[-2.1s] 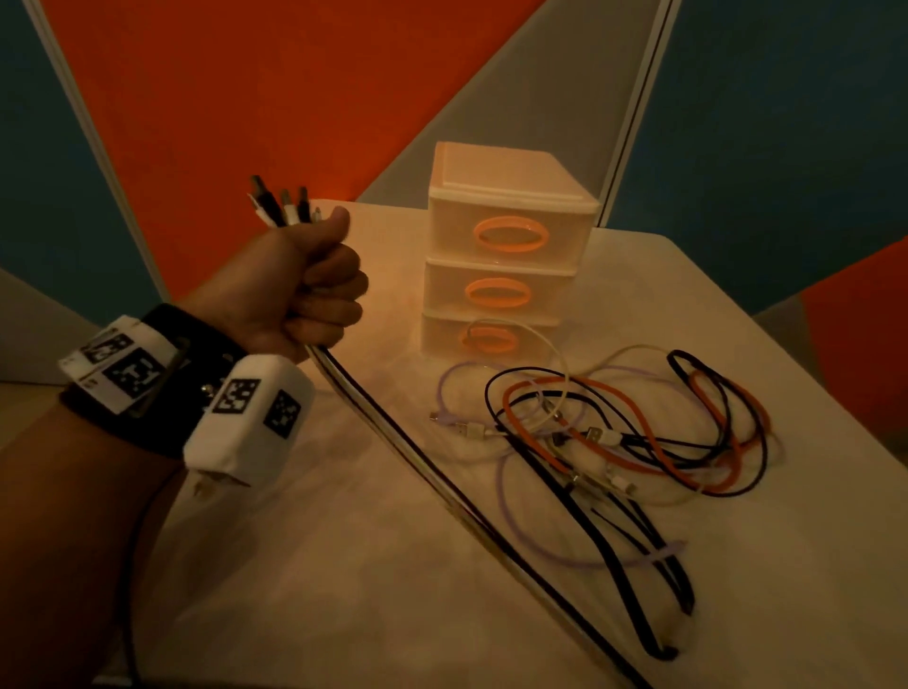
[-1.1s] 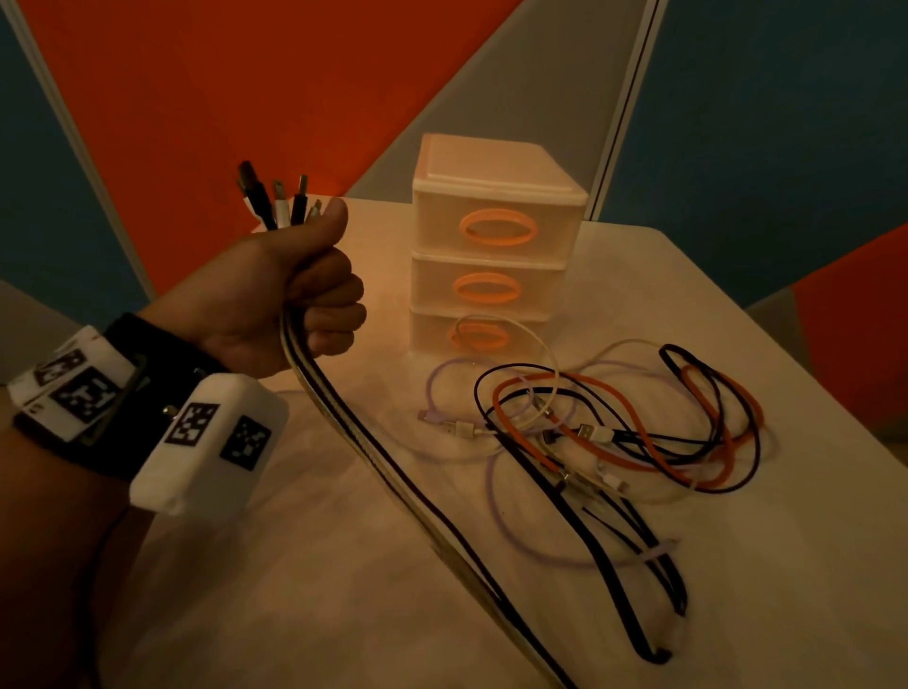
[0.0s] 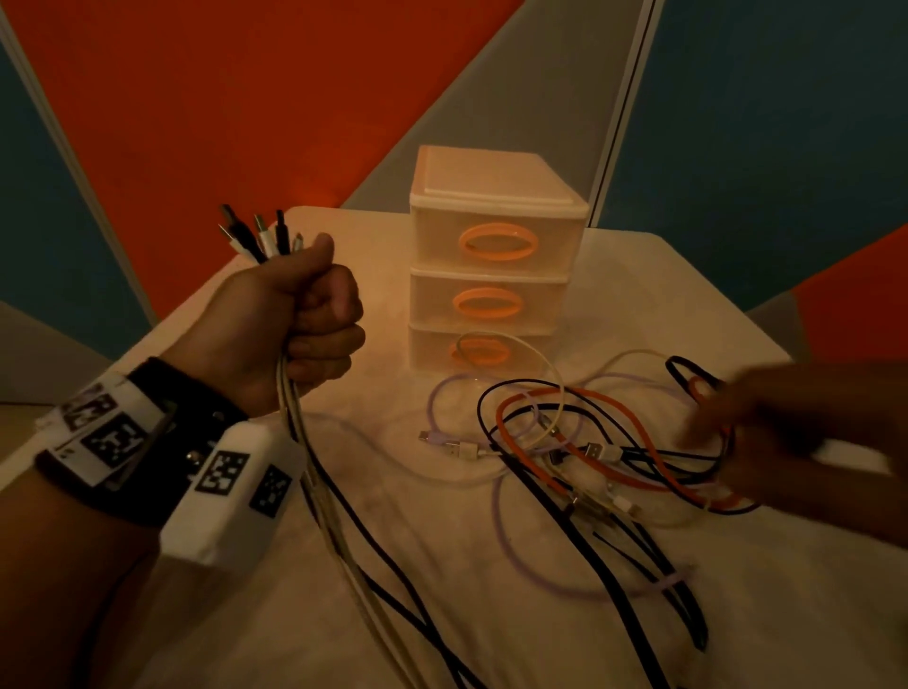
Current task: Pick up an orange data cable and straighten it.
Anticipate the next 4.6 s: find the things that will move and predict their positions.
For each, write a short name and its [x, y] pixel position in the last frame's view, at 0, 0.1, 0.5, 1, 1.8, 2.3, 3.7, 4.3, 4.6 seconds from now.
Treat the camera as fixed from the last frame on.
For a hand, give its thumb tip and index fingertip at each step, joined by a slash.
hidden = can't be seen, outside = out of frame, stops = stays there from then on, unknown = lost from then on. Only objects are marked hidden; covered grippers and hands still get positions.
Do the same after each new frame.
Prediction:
bundle of black and white cables: hidden hidden [325, 407] [330, 412] [328, 411] [326, 411] [334, 408] [360, 433] [319, 382]
orange data cable: [624, 412] [624, 412] [624, 412] [624, 412] [624, 412] [493, 454] [507, 380] [418, 338] [394, 345]

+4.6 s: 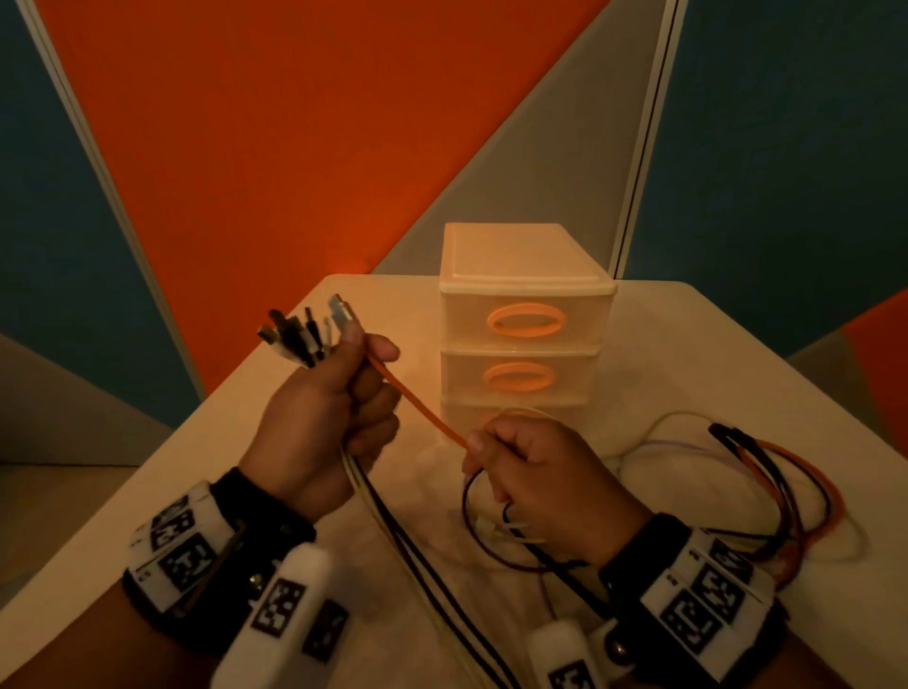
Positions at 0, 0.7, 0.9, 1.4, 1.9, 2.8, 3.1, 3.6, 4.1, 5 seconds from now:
bundle of black and white cables: [355, 472] [365, 455] [340, 445] [423, 489] [382, 466] [373, 470] [427, 503] [398, 471] [379, 465] [410, 479]
orange data cable: [426, 412] [422, 418] [427, 418] [456, 477] [435, 438] [435, 440] [485, 482] [432, 438] [423, 436] [445, 425]
left hand: [361, 325]/[399, 358] [346, 325]/[363, 365] [326, 316]/[332, 345] [460, 385]/[456, 435] [364, 334]/[366, 370] [375, 331]/[376, 365] [473, 399]/[456, 451] [389, 342]/[390, 383] [364, 331]/[361, 372] [408, 355]/[413, 403]
right hand: [471, 431]/[467, 466] [482, 457]/[478, 477] [516, 439]/[521, 467] [507, 380]/[508, 388] [473, 452]/[493, 488] [516, 421]/[562, 471] [512, 388]/[513, 401] [468, 457]/[479, 494] [499, 466]/[490, 495] [486, 440]/[480, 454]

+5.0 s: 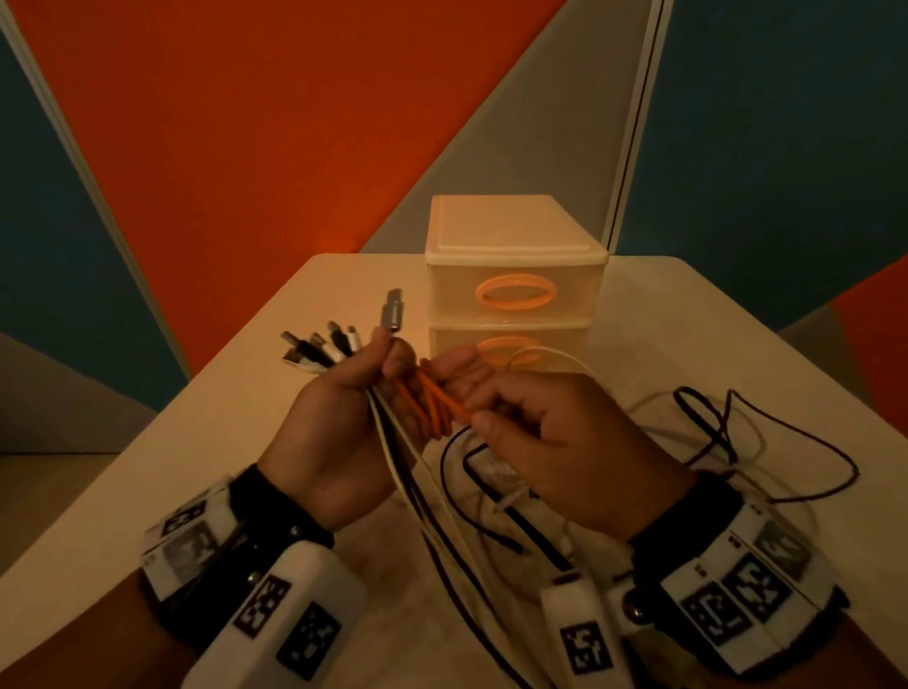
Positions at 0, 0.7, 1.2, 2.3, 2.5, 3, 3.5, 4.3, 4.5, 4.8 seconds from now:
bundle of black and white cables: [397, 455] [367, 448] [338, 433] [375, 443] [368, 440] [364, 453] [372, 482] [387, 447] [334, 420] [369, 436]
orange data cable: [433, 401] [414, 412] [383, 386] [423, 410] [416, 405] [417, 414] [447, 439] [424, 401] [378, 365] [405, 397]
left hand: [393, 329]/[398, 378] [350, 311]/[341, 351] [311, 295]/[302, 333] [342, 297]/[348, 348] [340, 298]/[339, 347] [370, 309]/[359, 350] [409, 331]/[390, 377] [348, 314]/[362, 355] [275, 283]/[287, 317] [329, 292]/[336, 340]
right hand: [474, 414]/[469, 429] [477, 445]/[506, 482] [499, 444]/[518, 453] [470, 434]/[455, 405] [466, 430]/[469, 449] [478, 424]/[462, 422] [514, 387]/[530, 420] [490, 496]/[504, 428] [550, 468]/[555, 425] [484, 444]/[480, 388]

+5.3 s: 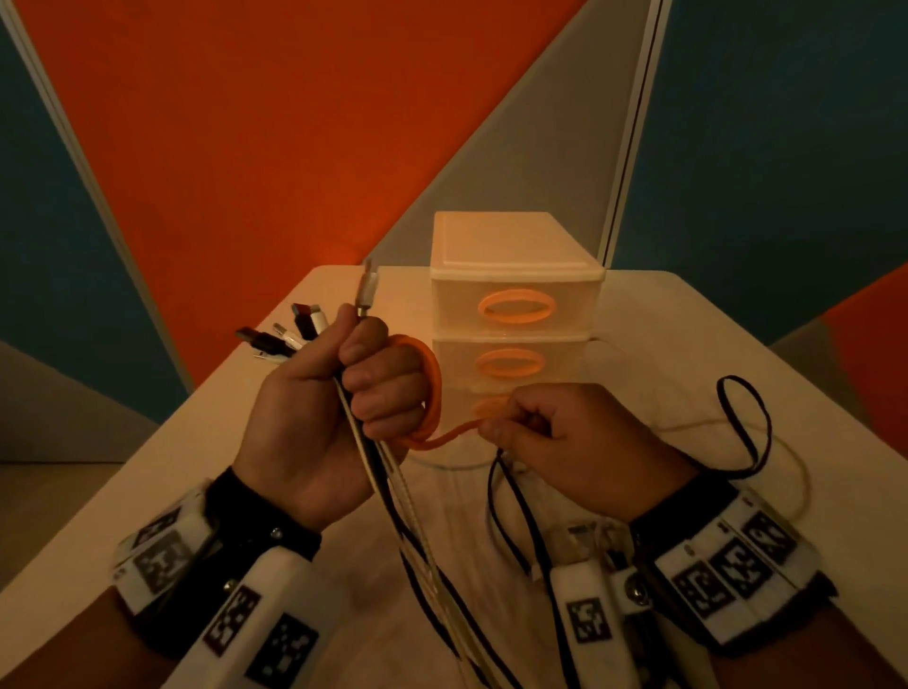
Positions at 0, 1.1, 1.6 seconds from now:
bundle of black and white cables: [373, 457] [393, 459] hidden
orange data cable: [428, 419] [405, 390] hidden
right hand: [479, 427]/[509, 452] [423, 408]/[422, 406] unknown

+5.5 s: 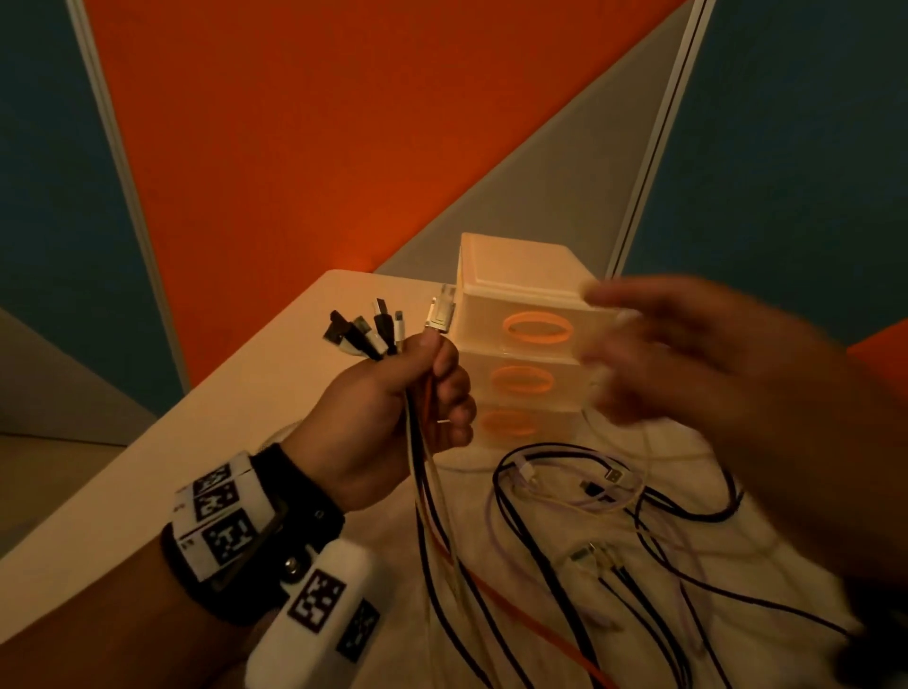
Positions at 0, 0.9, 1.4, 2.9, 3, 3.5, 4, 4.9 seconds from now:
bundle of black and white cables: [423, 469] [420, 483] [401, 457] hidden hidden hidden hidden hidden
orange data cable: [475, 580] [456, 570] [406, 562] hidden hidden hidden hidden hidden
left hand: [440, 333]/[443, 374] [474, 363]/[456, 412] [411, 321]/[458, 388] unknown
right hand: [584, 297]/[560, 257] [406, 304]/[402, 299] [395, 399]/[401, 418] unknown

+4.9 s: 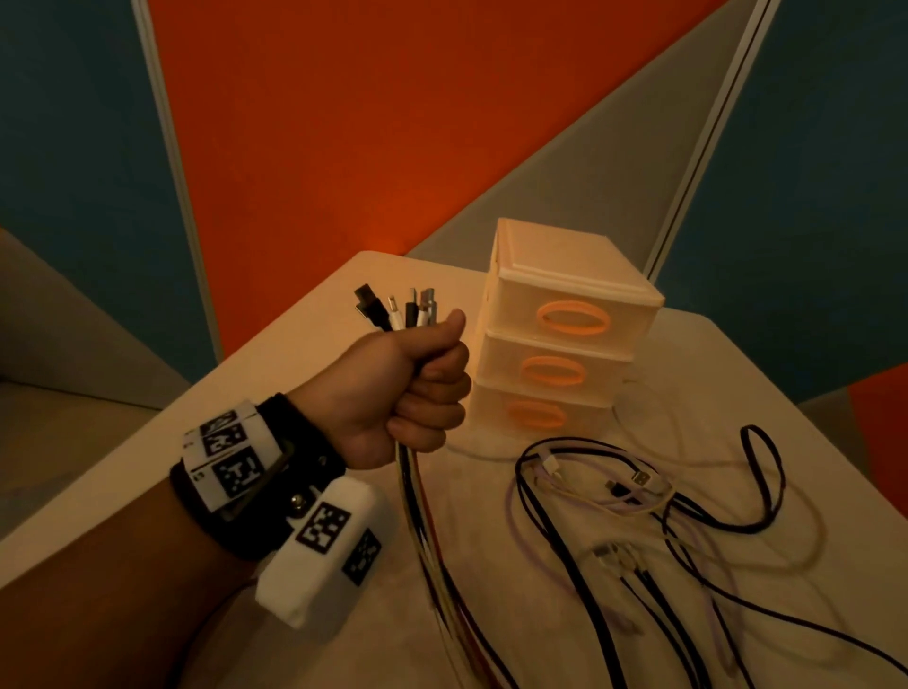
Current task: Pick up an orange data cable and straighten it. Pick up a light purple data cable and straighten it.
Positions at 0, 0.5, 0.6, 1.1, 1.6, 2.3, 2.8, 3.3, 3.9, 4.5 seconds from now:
bundle of black and white cables: hidden hidden [419, 482] [435, 462] [411, 460] [425, 450] [418, 440] hidden hidden hidden
orange data cable: hidden hidden [434, 552] [454, 505] [433, 508] [436, 458] [474, 500] hidden hidden hidden

